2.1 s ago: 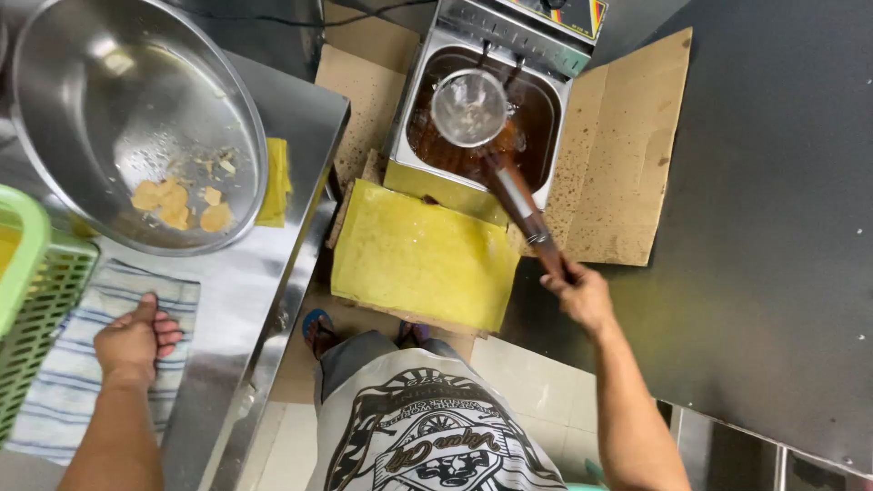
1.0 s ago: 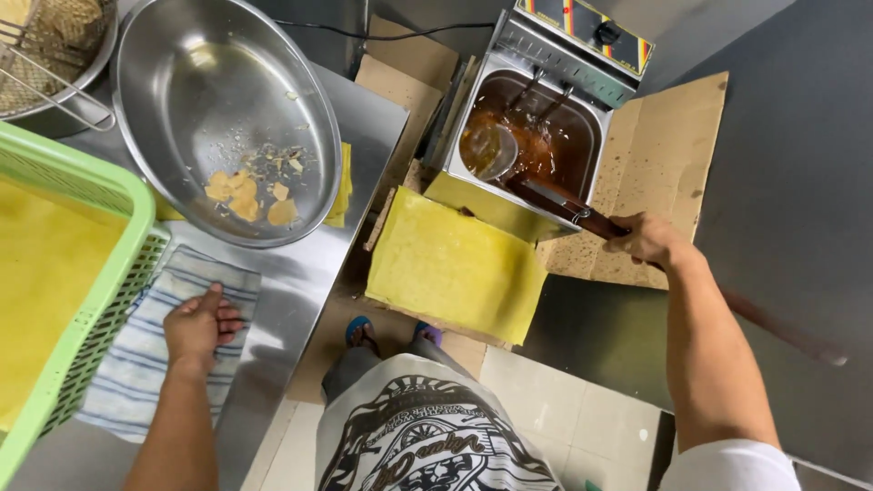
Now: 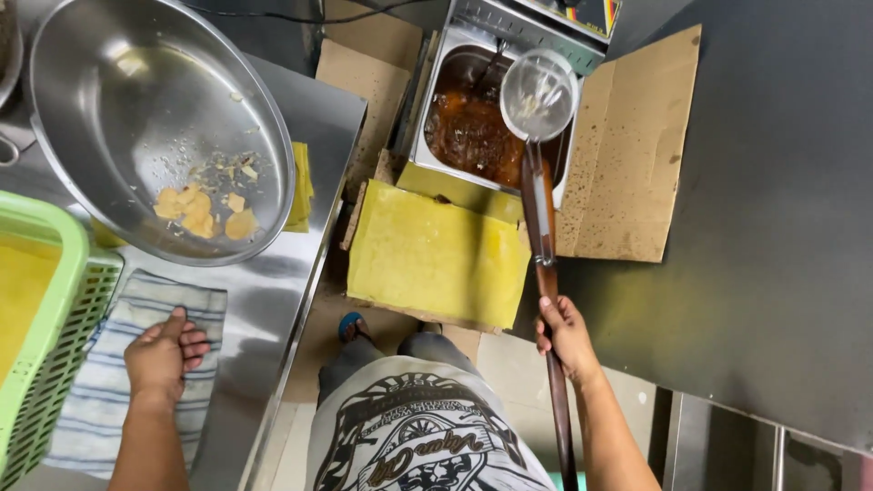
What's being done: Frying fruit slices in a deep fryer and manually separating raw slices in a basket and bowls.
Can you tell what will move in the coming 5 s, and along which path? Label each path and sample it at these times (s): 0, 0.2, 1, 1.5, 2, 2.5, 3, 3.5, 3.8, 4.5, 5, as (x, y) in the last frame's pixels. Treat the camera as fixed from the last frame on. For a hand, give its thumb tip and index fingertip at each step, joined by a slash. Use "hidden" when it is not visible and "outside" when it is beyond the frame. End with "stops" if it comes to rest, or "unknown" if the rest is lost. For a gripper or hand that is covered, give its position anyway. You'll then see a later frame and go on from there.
mesh skimmer with long wooden handle: (544, 259) (535, 265) (476, 236) (376, 232) (338, 182) (401, 281) (399, 256) (417, 232) (584, 212) (565, 174) (576, 203)
right hand: (541, 300)/(552, 314) (536, 305)/(546, 317) (498, 290)/(501, 271) (438, 274)/(413, 234) (383, 232)/(378, 201) (446, 326)/(436, 294) (449, 294)/(434, 261) (453, 276)/(441, 253) (603, 257)/(600, 254) (595, 204)/(585, 191) (607, 218)/(599, 223)

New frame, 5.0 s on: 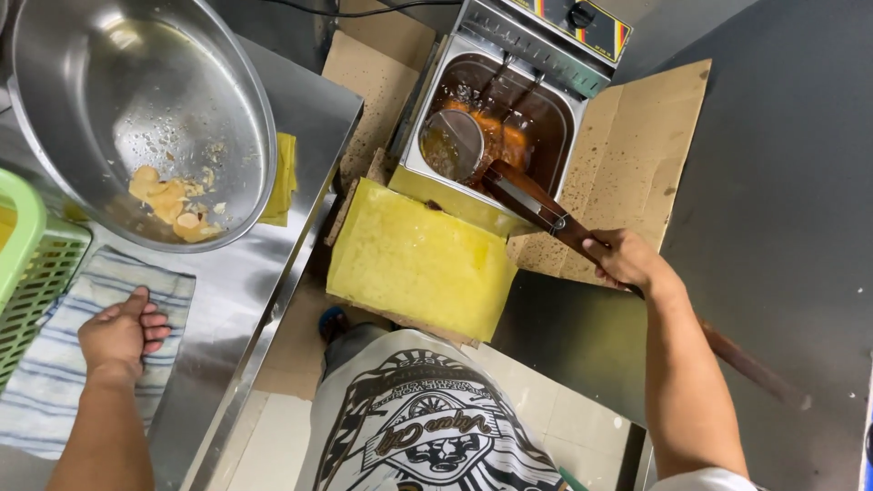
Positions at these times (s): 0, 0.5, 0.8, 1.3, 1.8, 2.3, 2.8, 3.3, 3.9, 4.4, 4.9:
mesh skimmer with long wooden handle: (559, 224) (609, 207) (610, 205) (557, 212) (544, 240) (610, 208) (558, 216) (533, 230) (520, 245) (533, 243) (605, 205)
right hand: (588, 243)/(580, 247) (634, 236)/(638, 217) (633, 223)/(633, 219) (585, 256)/(580, 222) (561, 286)/(558, 264) (658, 253)/(638, 211) (596, 254)/(581, 225) (544, 275)/(548, 248) (524, 292)/(539, 265) (539, 292)/(554, 261) (642, 242)/(630, 213)

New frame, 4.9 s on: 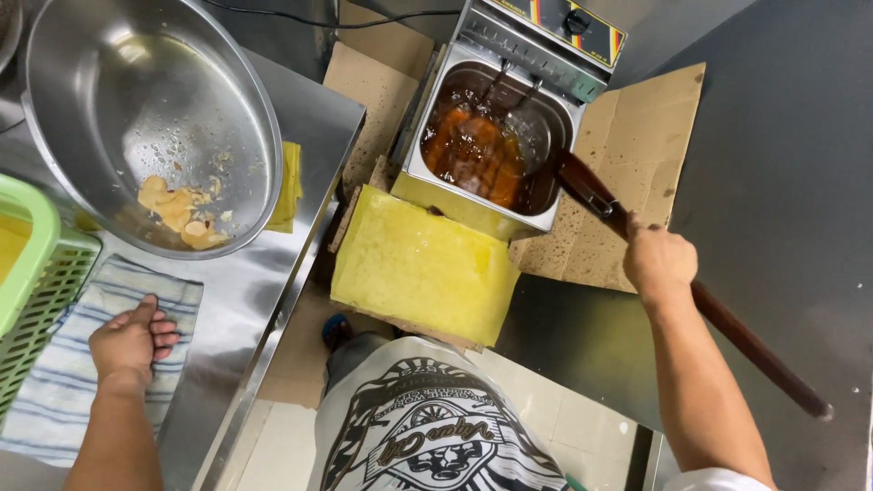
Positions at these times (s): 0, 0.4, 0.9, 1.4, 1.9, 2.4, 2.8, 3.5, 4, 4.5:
mesh skimmer with long wooden handle: (607, 207) (553, 218) (545, 234) (631, 205) (611, 217) (557, 215) (536, 233) (523, 260) stops
right hand: (645, 243)/(633, 215) (574, 258)/(570, 233) (560, 277)/(574, 247) (673, 247)/(659, 211) (668, 246)/(638, 212) (586, 253)/(584, 218) (547, 279)/(549, 259) (521, 308)/(529, 278) (520, 310)/(533, 282) (519, 312)/(535, 285)

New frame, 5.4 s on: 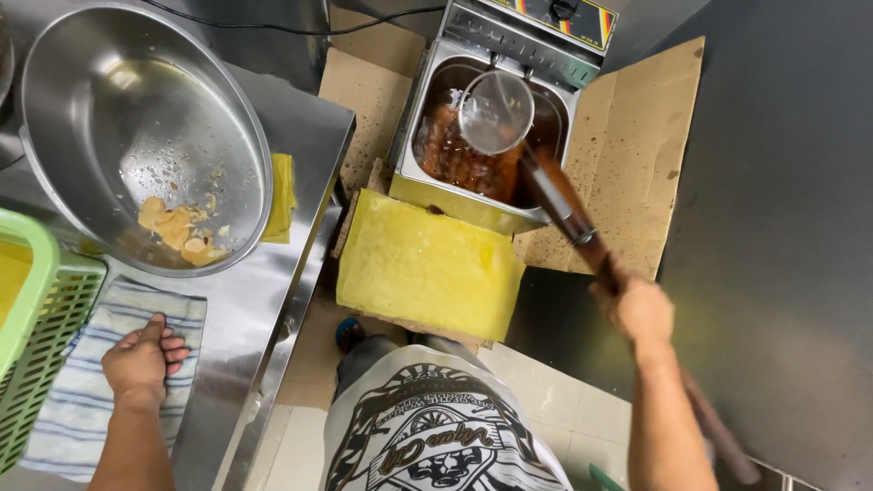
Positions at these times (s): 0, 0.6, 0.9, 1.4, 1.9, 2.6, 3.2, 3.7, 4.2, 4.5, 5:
mesh skimmer with long wooden handle: (584, 237) (612, 188) (594, 215) (543, 216) (529, 255) (542, 270) (535, 280) (535, 276) (411, 237) (360, 232) (327, 240)
right hand: (595, 288)/(613, 250) (661, 205)/(632, 180) (636, 247)/(625, 210) (563, 257)/(569, 228) (535, 305)/(549, 275) (543, 318)/(552, 318) (533, 326)/(535, 321) (533, 323)/(537, 322) (451, 287)/(448, 251) (413, 268)/(399, 237) (380, 282)/(373, 245)

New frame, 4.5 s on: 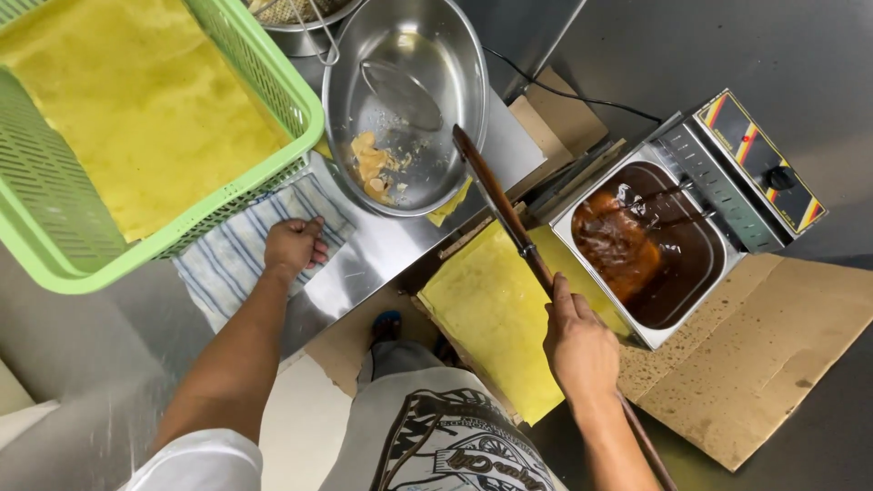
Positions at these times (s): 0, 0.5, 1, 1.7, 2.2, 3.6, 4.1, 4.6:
mesh skimmer with long wooden handle: (528, 251) (497, 241) (540, 232) (529, 272) (524, 250) (550, 259) (482, 209) (449, 205)
right hand: (554, 307)/(558, 274) (520, 300)/(529, 268) (564, 286)/(573, 254) (560, 332)/(563, 299) (553, 308)/(553, 273) (568, 322)/(581, 288) (493, 279)/(498, 237) (478, 302)/(479, 285)

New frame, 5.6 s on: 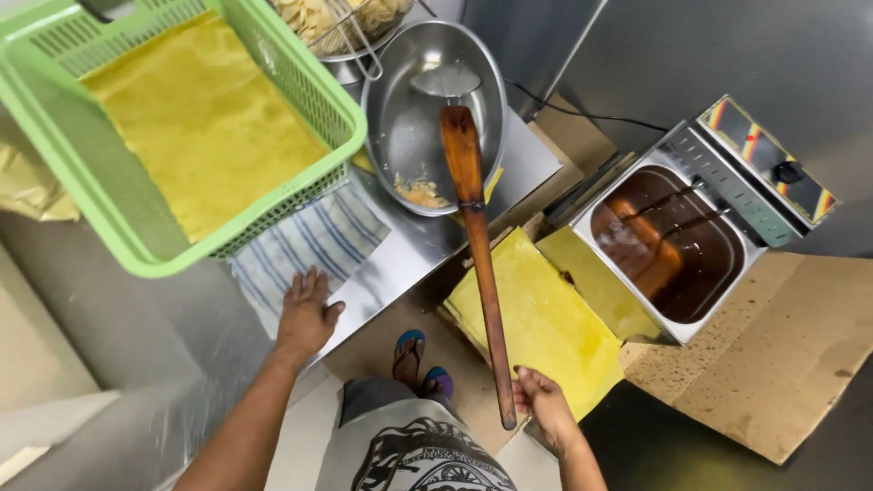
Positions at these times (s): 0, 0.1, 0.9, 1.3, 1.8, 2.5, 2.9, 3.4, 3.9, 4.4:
wire fry basket of chips: (341, 16) (341, 16) (341, 16) (341, 16) outside outside outside outside outside outside
left hand: (340, 302)/(324, 272) (346, 313)/(328, 281) (320, 320)/(321, 282) (241, 254)/(251, 241) (199, 209)/(189, 205) (197, 214)/(189, 226) (197, 217)/(190, 223) (199, 218)/(192, 224) (202, 218)/(200, 225) (194, 217)/(199, 221)
right hand: (522, 372)/(508, 372) (513, 412)/(500, 402) (384, 359)/(385, 360) (354, 202)/(348, 198) (351, 39)/(352, 46) outside outside/(324, 3) (331, 15)/(335, 21) (333, 5)/(333, 8) (279, 76)/(277, 85)

